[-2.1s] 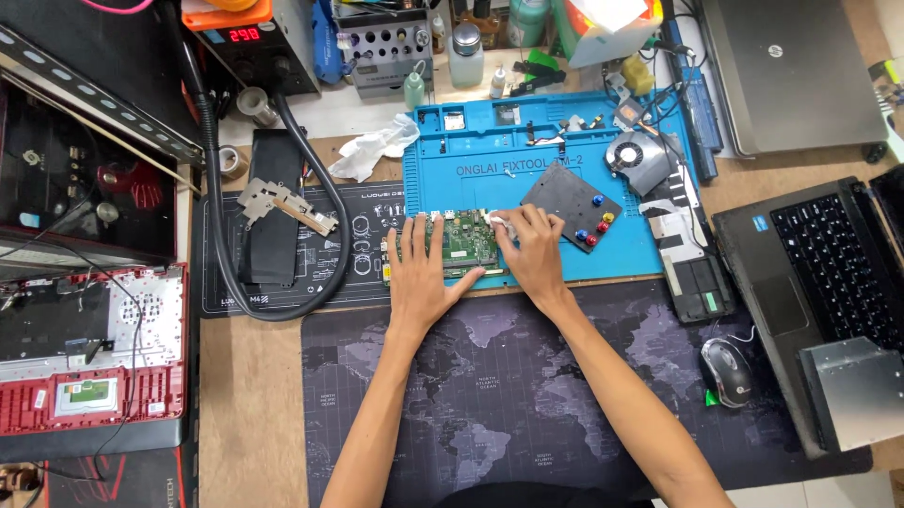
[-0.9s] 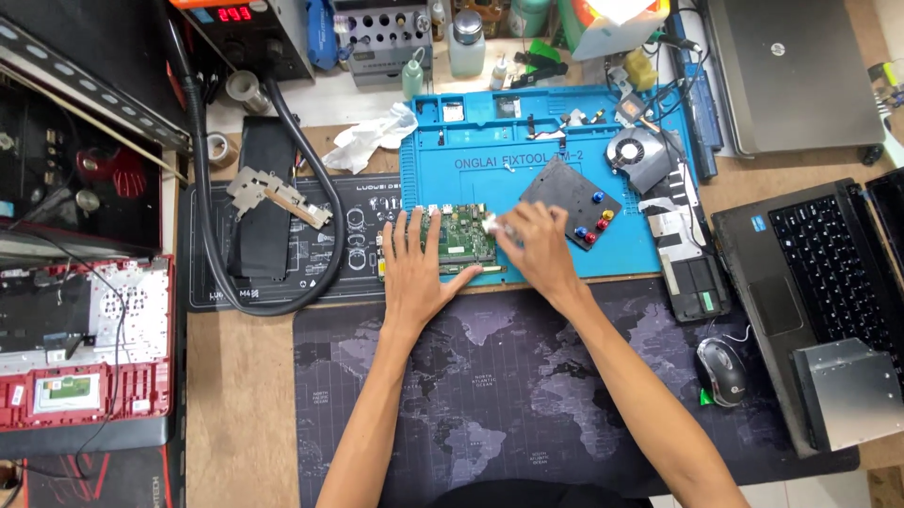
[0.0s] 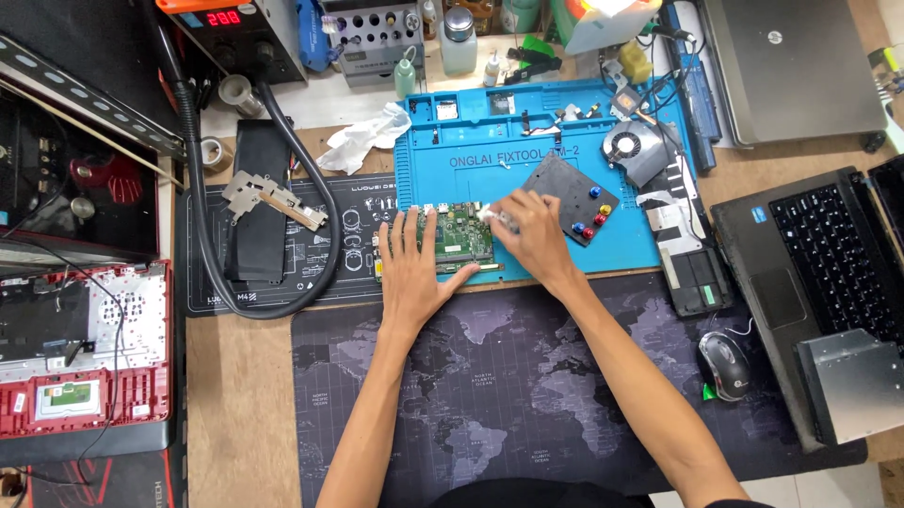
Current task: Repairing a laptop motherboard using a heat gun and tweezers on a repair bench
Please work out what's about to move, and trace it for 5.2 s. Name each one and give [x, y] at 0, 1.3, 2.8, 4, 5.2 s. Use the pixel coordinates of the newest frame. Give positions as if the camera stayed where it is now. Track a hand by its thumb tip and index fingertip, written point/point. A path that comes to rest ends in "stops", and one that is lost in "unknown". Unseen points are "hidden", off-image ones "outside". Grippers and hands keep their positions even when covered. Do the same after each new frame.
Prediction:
small crumpled white tissue wad: [489, 214] [484, 210] [515, 182] [525, 179] [492, 211]
right hand: [493, 219]/[492, 218] [490, 215]/[487, 212] [520, 190]/[514, 172] [478, 203]/[478, 199] [510, 218]/[497, 209]

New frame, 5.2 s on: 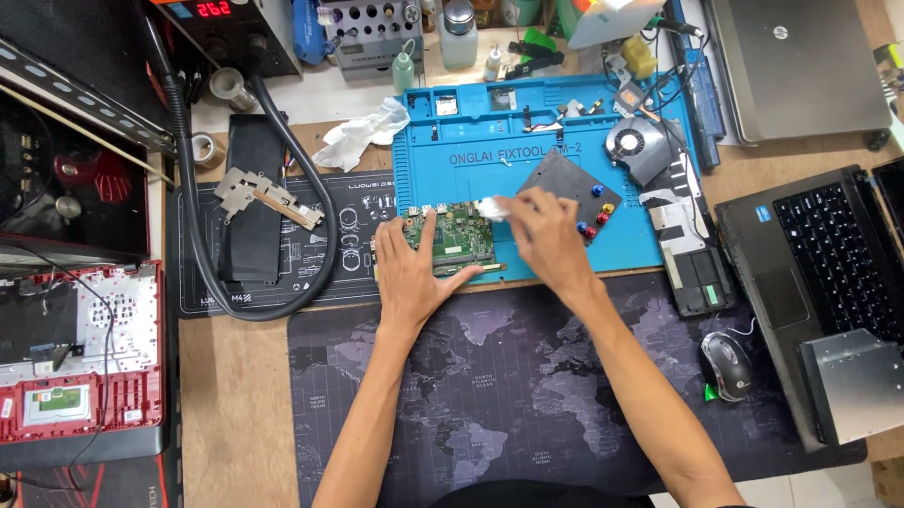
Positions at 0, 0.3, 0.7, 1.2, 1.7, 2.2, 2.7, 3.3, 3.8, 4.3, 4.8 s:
small crumpled white tissue wad: [493, 209] [482, 220] [480, 222] [482, 223] [519, 220] [516, 212] [514, 207] [523, 217] [513, 216] [483, 220] [484, 227]
right hand: [511, 216]/[498, 208] [490, 230]/[485, 231] [490, 232]/[485, 232] [494, 231]/[487, 230] [530, 219]/[518, 224] [515, 220]/[511, 200] [520, 214]/[511, 212] [527, 234]/[514, 218] [513, 222]/[510, 218] [485, 226]/[488, 230] [487, 235]/[486, 234]

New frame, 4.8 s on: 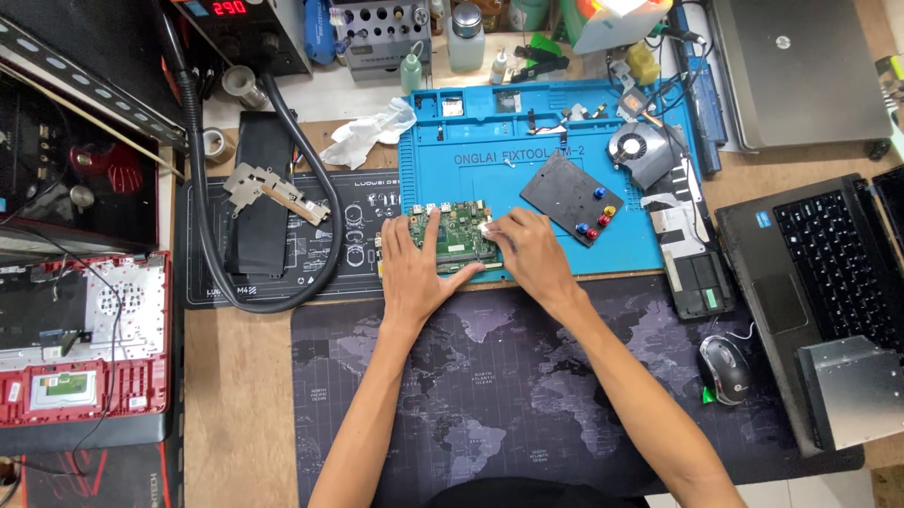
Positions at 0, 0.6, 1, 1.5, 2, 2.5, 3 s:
green laptop motherboard: [444, 237] [443, 234] [441, 246] [405, 218] [394, 201] [366, 157] [355, 164]
small crumpled white tissue wad: [487, 227] [537, 141] stops
left hand: [482, 267]/[437, 214] [482, 268]/[427, 208] [444, 288]/[423, 235] [423, 260]/[393, 253] [342, 260]/[331, 246] [318, 268]/[326, 255] [322, 265]/[326, 261]
right hand: [490, 234]/[489, 233] [512, 232]/[510, 208] [517, 233]/[505, 222] [444, 267]/[440, 239] [425, 229]/[429, 204] [409, 181]/[404, 162] [378, 196]/[384, 174]

